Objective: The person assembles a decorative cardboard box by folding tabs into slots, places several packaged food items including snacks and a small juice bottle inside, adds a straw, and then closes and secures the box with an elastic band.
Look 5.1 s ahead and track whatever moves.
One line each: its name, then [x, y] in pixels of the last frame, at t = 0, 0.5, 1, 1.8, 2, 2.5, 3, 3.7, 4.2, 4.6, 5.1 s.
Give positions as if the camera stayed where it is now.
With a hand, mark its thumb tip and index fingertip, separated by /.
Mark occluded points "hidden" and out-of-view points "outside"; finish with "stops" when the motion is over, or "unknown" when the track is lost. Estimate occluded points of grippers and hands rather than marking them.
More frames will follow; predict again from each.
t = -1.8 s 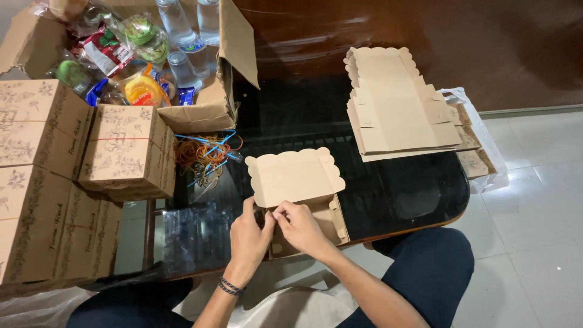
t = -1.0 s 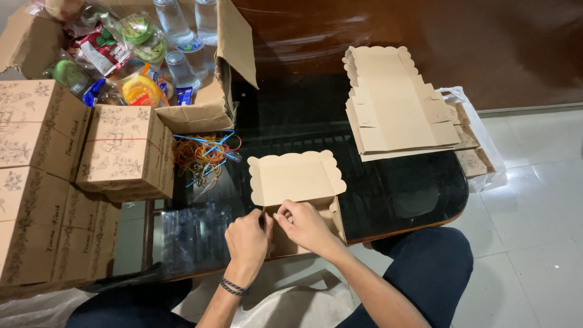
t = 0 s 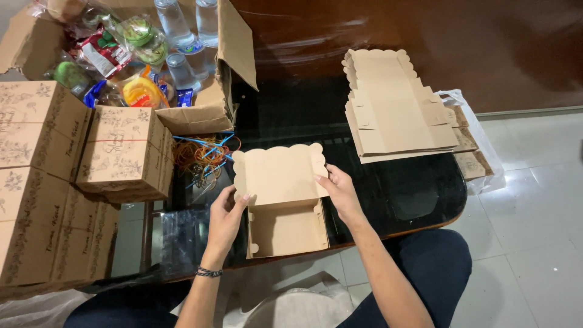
scalloped kraft cardboard snack box: [283, 200] [284, 204] [284, 210] [288, 221] [285, 218] [285, 186] [296, 188] [284, 198] [277, 203] [276, 209] [293, 197]
left hand: [250, 192]/[247, 182] [242, 194]/[238, 178] [240, 196]/[239, 184] [247, 197]/[242, 188] [243, 196]/[228, 180] [261, 217]/[266, 217] [272, 223]/[276, 228] [250, 216]/[254, 221] [235, 212]/[237, 215] [234, 202]/[230, 198] [242, 194]/[244, 188]
right hand: [312, 175]/[315, 162] [316, 180]/[318, 176] [322, 180]/[322, 160] [326, 173]/[318, 183] [323, 184]/[321, 161] [279, 212]/[279, 199] [278, 212]/[278, 213] [299, 195]/[297, 197] [318, 184]/[316, 185] [319, 184]/[319, 185] [341, 163]/[362, 153]

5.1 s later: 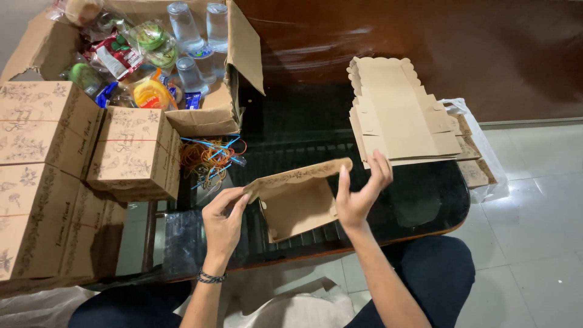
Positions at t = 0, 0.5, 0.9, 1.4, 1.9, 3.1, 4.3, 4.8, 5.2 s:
scalloped kraft cardboard snack box: [297, 199] [313, 199] [315, 199] [317, 187] [318, 182] [318, 187] [317, 187] [315, 185] [318, 193]
left hand: [247, 194]/[249, 188] [261, 197]/[269, 191] [266, 198]/[274, 190] [268, 193]/[275, 187] [277, 195]/[280, 194] [278, 196]/[281, 194] [277, 201]/[280, 191] [279, 201]/[276, 185] [277, 204]/[275, 186]
right hand: [345, 166]/[366, 156] [277, 197]/[274, 202] [283, 193]/[280, 191] [275, 196]/[281, 194] [288, 192]/[288, 194] [287, 197]/[283, 195] [286, 195]/[284, 197] [286, 200]/[286, 202] [282, 198]/[280, 200]

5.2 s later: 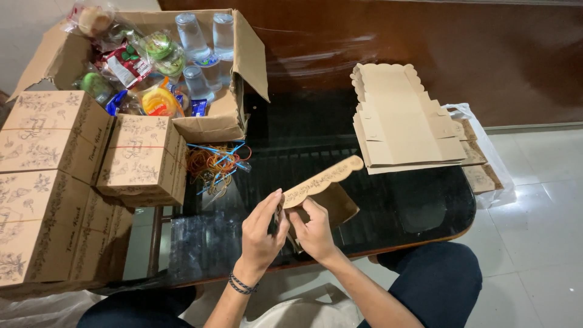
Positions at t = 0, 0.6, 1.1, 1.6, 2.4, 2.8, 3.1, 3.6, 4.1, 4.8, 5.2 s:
scalloped kraft cardboard snack box: [322, 199] [278, 213] [274, 216] [283, 217] [274, 214] [273, 208] [270, 205] [267, 206] stops
left hand: [281, 210]/[280, 192] [224, 204]/[222, 181] [219, 199]/[208, 175] [269, 239]/[254, 225] [289, 213]/[289, 227] [289, 213]/[288, 223] [284, 211]/[286, 206] [287, 214]/[291, 206] [288, 213]/[292, 210] [295, 215]/[294, 207] [291, 213]/[293, 212]
right hand: [286, 204]/[284, 206] [276, 243]/[280, 247] [305, 197]/[309, 180] [314, 205]/[316, 205] [307, 213]/[299, 203] [304, 205]/[299, 202] stops

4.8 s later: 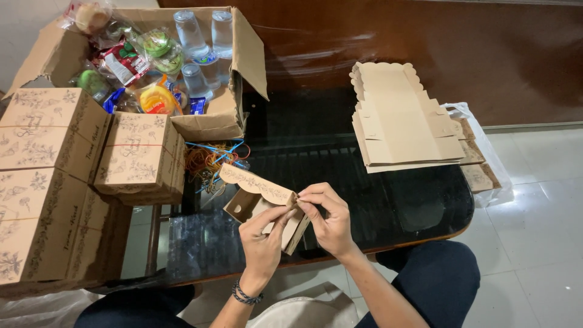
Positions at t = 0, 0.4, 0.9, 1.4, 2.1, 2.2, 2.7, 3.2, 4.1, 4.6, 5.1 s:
scalloped kraft cardboard snack box: [265, 207] [264, 206] [263, 204] [258, 204] [253, 205] [254, 205] [252, 210] [254, 213] [284, 213] [292, 222] [291, 225]
left hand: [294, 214]/[293, 205] [290, 212]/[292, 210] [290, 211]/[292, 212] [288, 211]/[290, 206] [286, 210]/[289, 202] [288, 210]/[290, 200] [284, 209]/[291, 207] [287, 210]/[294, 206] [241, 207]/[222, 196] [249, 197]/[259, 196] [259, 204]/[250, 191]
right hand: [303, 203]/[299, 202] [301, 203]/[297, 202] [302, 203]/[298, 203] [299, 206]/[292, 201] [300, 203]/[297, 203] [298, 204]/[295, 204] [293, 210]/[301, 192] [294, 210]/[295, 195] [326, 188]/[322, 174] [324, 187]/[320, 187] [314, 206]/[318, 187]

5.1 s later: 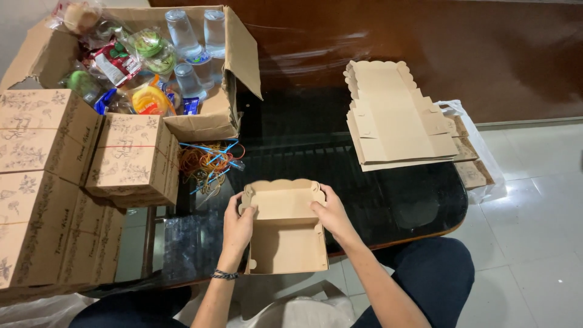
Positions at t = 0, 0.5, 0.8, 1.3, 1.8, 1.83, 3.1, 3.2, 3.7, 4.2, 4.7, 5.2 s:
scalloped kraft cardboard snack box: [286, 225] [282, 221] [289, 221] [287, 211] [288, 195] stops
yellow bun in clear and orange wrapper: [150, 100] [150, 100] [150, 100] [150, 100] [150, 100] [150, 100] [150, 100] [160, 97] [157, 91] [158, 77] [270, 190] [290, 206]
left hand: [254, 204]/[246, 192] [261, 202]/[238, 178] [268, 205]/[245, 177] [263, 195]/[239, 169] [235, 220]/[224, 205] [238, 223]/[227, 207] [162, 97]/[150, 79] [160, 99]/[151, 80] [173, 114]/[152, 109] [160, 85]/[149, 76] [276, 194]/[267, 183] [288, 228]/[274, 199]
right hand: [310, 205]/[314, 186] [303, 196]/[310, 177] [302, 199]/[311, 173] [304, 186]/[314, 165] [314, 231]/[331, 187] [315, 232]/[327, 192] [351, 179]/[346, 179] [348, 180]/[345, 180] [344, 182]/[340, 183] [345, 183]/[343, 183] [347, 186]/[344, 185] [347, 183]/[346, 172]

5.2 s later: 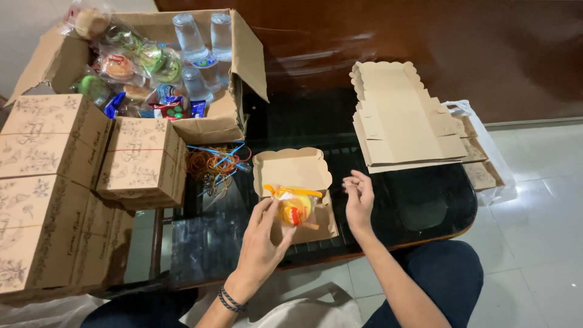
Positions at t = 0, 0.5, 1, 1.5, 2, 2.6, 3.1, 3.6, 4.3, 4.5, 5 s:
left hand: [293, 229]/[279, 200] [295, 236]/[258, 191] [283, 244]/[256, 196] [280, 245]/[261, 195] [277, 245]/[265, 196] [279, 239]/[266, 198] [284, 244]/[275, 201] [287, 243]/[272, 199] [286, 244]/[269, 200] [276, 245]/[264, 200] [246, 231]/[257, 212]
right hand: [351, 183]/[351, 173] [305, 211]/[314, 186] [309, 198]/[310, 192] [310, 194]/[319, 177] [299, 221]/[305, 202] [289, 225]/[300, 202] [290, 225]/[307, 206] [290, 228]/[302, 205] [290, 232]/[300, 206] [299, 230]/[303, 212] [347, 182]/[345, 180]

